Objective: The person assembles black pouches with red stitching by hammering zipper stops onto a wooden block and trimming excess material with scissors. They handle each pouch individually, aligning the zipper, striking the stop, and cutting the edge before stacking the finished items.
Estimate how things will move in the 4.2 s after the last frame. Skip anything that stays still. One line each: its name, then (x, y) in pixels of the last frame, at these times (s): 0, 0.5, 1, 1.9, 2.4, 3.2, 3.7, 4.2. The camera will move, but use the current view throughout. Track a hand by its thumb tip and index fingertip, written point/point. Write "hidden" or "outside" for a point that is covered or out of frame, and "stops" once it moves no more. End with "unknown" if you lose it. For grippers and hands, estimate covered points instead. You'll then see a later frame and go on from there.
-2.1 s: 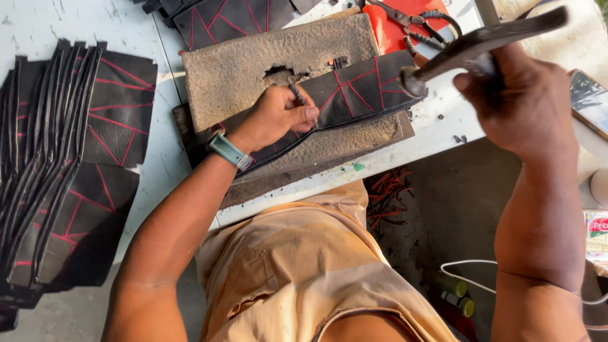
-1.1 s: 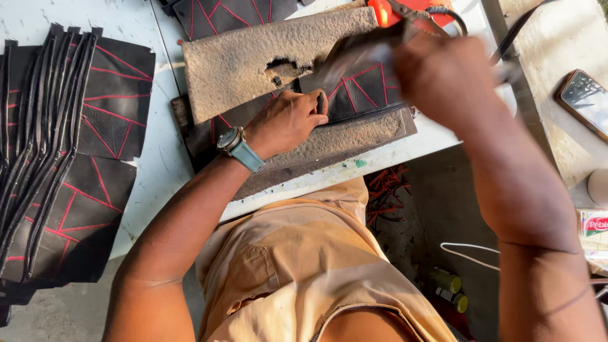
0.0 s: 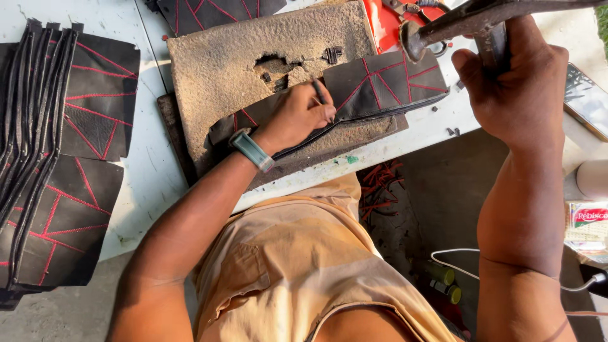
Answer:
metal cobbler's hammer: (489, 33) (486, 35) (487, 30) (489, 22) (476, 17) (485, 47) (439, 54) (426, 51)
small metal punch: (322, 97) (320, 94) (333, 101) (339, 103) (340, 103) (264, 85) (264, 129) (264, 129)
black zippered pouch panel with red stitching: (334, 99) (335, 98) (335, 99) (334, 95) (337, 92) (369, 82) (372, 87) (370, 86)
left hand: (335, 104)/(328, 106) (337, 103)/(328, 107) (342, 112)/(331, 110) (343, 118)/(345, 92) (350, 114)/(339, 105) (286, 93)/(280, 97) (277, 142)/(275, 139) (281, 145)/(276, 144)
right hand: (469, 57)/(479, 32) (462, 60)/(476, 31) (469, 44)/(483, 30) (436, 71)/(454, 76) (415, 80)/(421, 64) (453, 68)/(475, 46) (422, 79)/(436, 46) (408, 77)/(424, 41)

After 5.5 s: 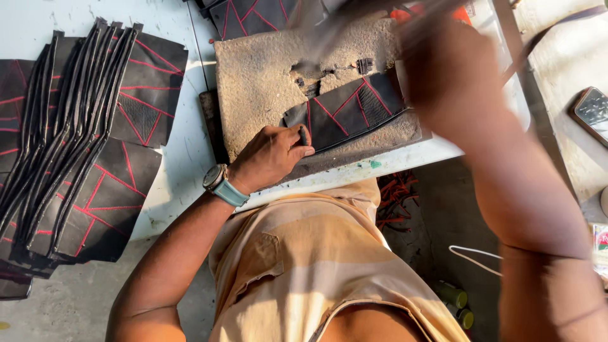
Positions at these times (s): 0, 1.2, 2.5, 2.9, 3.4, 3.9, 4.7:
metal cobbler's hammer: (385, 14) (447, 24) (459, 28) stops
small metal punch: (305, 137) (312, 52) stops
black zippered pouch panel with red stitching: (397, 93) (400, 88) outside (55, 154) (73, 148) (61, 139) (121, 130)
left hand: (314, 150)/(304, 142) (331, 112)/(305, 81) (190, 45)/outside (195, 156)/(181, 146) (91, 104)/(44, 83) (44, 99)/(19, 90) (234, 30)/(214, 0)
right hand: (404, 85)/(403, 88) (460, 52)/(471, 33) (517, 102)/(526, 80) (363, 240)/(377, 212) (292, 174)/(297, 166) (317, 150)/(323, 144) (355, 132)/(360, 127)

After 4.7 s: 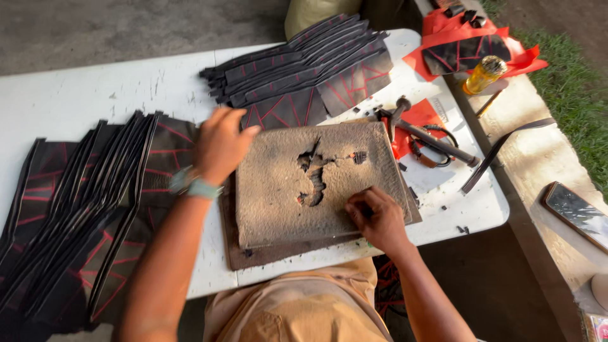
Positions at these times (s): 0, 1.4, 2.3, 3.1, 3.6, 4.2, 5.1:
black zippered pouch panel with red stitching: (318, 98) (322, 96) (319, 90) (303, 77) (377, 163) (341, 111) (344, 121)
large scissors with wrapped handles: (416, 139) (416, 139) (406, 135) (464, 102) (416, 126) (409, 108) (400, 118)
left hand: (255, 131)/(242, 113) (334, 112)/(318, 89) (328, 112)/(318, 93) (297, 80)/(283, 73) (379, 197)/(369, 187) (332, 159)/(335, 143) (332, 159)/(329, 126)
right hand: (350, 207)/(354, 203) (432, 140)/(440, 121) (434, 145)/(434, 132) (454, 127)/(474, 125) (403, 159)/(370, 153) (374, 150)/(365, 140) (361, 159)/(361, 142)

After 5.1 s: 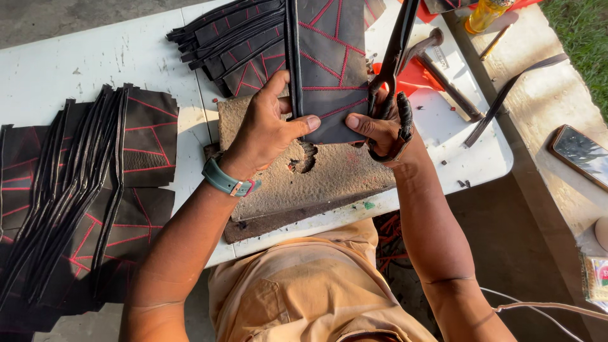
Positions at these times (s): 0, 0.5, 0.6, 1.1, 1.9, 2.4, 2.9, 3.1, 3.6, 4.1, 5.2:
black zippered pouch panel with red stitching: (329, 76) (329, 75) (330, 76) (330, 80) (331, 84) (333, 87) (336, 87) (334, 105) (334, 79) (325, 82) (332, 102)
large scissors with wrapped handles: (390, 66) (389, 67) (391, 67) (390, 72) (383, 80) (384, 83) (388, 104) (380, 123) (390, 102) (381, 78) (382, 125)
left hand: (318, 120)/(312, 82) (318, 119)/(313, 79) (317, 120)/(311, 79) (314, 118)/(308, 87) (313, 119)/(303, 83) (317, 124)/(305, 87) (309, 84)/(310, 75) (312, 84)/(309, 68) (317, 124)/(314, 92) (314, 126)/(310, 103) (291, 76)/(299, 60)
right hand: (349, 117)/(348, 99) (350, 117)/(349, 97) (349, 120)/(348, 94) (345, 122)/(348, 86) (336, 123)/(347, 96) (336, 127)/(348, 95) (329, 145)/(339, 118) (328, 150)/(339, 134) (335, 140)/(346, 111) (332, 127)/(339, 90) (326, 150)/(333, 128)

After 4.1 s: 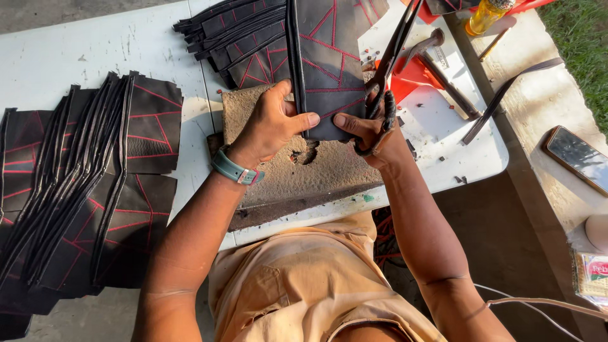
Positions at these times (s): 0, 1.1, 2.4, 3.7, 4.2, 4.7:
black zippered pouch panel with red stitching: (328, 74) (336, 94) (327, 151) (380, 170) (327, 147) (302, 118)
large scissors with wrapped handles: (385, 71) (384, 119) (387, 147) (459, 83) (414, 84) (371, 122)
left hand: (315, 118)/(312, 95) (297, 65)/(304, 49) (372, 124)/(378, 107) (311, 212)/(294, 162) (338, 173)/(344, 137) (317, 132)/(314, 145)
right hand: (334, 119)/(342, 83) (327, 142)/(335, 121) (372, 173)/(384, 185) (410, 166)/(388, 136) (383, 126)/(369, 126) (338, 169)/(344, 157)

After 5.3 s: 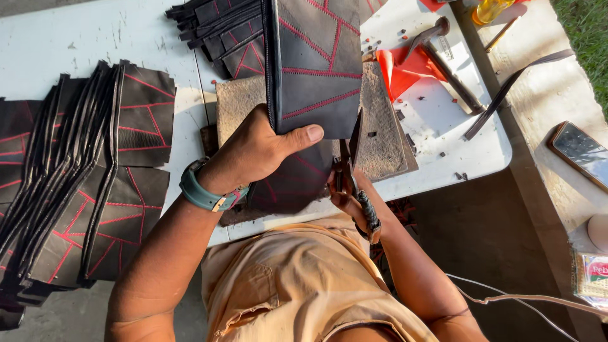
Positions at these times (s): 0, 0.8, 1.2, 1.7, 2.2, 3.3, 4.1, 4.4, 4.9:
black zippered pouch panel with red stitching: (312, 123) (314, 126) (315, 128) (304, 128) (313, 116) (328, 118) (333, 125) (322, 126) (328, 135)
large scissors with wrapped handles: (349, 169) (346, 168) (349, 169) (343, 174) (351, 178) (352, 170) (351, 173) (366, 176) (363, 160)
left hand: (320, 131)/(325, 111) (318, 132)/(324, 120) (319, 132)/(322, 118) (316, 128)/(322, 85) (306, 131)/(314, 87) (321, 133)/(348, 81) (324, 146)/(351, 79) (330, 135)/(341, 81) (332, 134)/(334, 113)
right hand: (336, 186)/(334, 176) (331, 191)/(343, 143) (335, 191)/(334, 158) (340, 210)/(334, 195) (348, 216)/(344, 197) (356, 207)/(366, 200) (347, 210)/(358, 200) (359, 209)/(353, 192) (336, 191)/(329, 159)

